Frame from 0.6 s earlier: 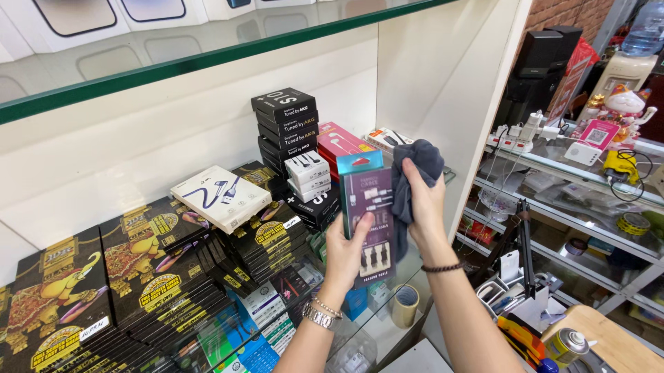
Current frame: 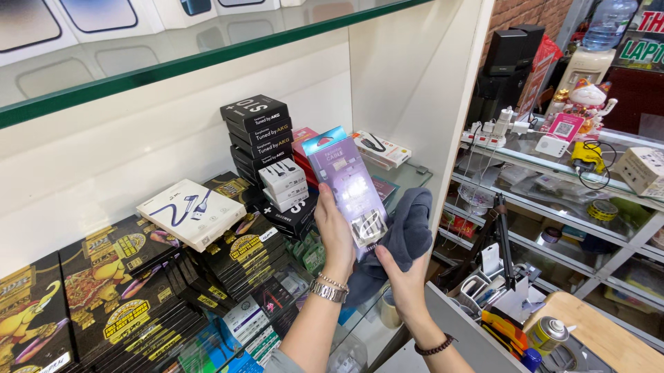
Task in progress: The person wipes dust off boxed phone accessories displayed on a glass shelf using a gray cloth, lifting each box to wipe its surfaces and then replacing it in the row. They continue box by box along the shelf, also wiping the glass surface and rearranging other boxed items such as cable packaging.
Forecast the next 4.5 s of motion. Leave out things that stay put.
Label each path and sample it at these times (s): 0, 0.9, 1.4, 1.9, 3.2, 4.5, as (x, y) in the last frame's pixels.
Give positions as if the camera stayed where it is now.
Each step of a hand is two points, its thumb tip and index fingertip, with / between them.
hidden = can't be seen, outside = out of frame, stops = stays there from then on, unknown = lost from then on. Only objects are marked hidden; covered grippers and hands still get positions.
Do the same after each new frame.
gray cloth: (399, 236) (434, 171) (414, 159) (428, 167) (394, 222) (363, 234)
purple and teal cable box: (348, 192) (386, 137) (375, 136) (377, 142) stops
purple and teal cable box: hidden (381, 210) (381, 210) (379, 198) (379, 253) (310, 224)
left hand: (322, 184)/(344, 178) (403, 118)/(387, 115) (387, 120)/(353, 119) (423, 225)/(392, 189) (362, 223)/(377, 219) (301, 221)/(295, 204)
right hand: (388, 246)/(408, 225) (425, 162)/(445, 151) (405, 152)/(415, 140) (426, 160)/(439, 147) (377, 235)/(395, 214) (352, 256)/(366, 228)

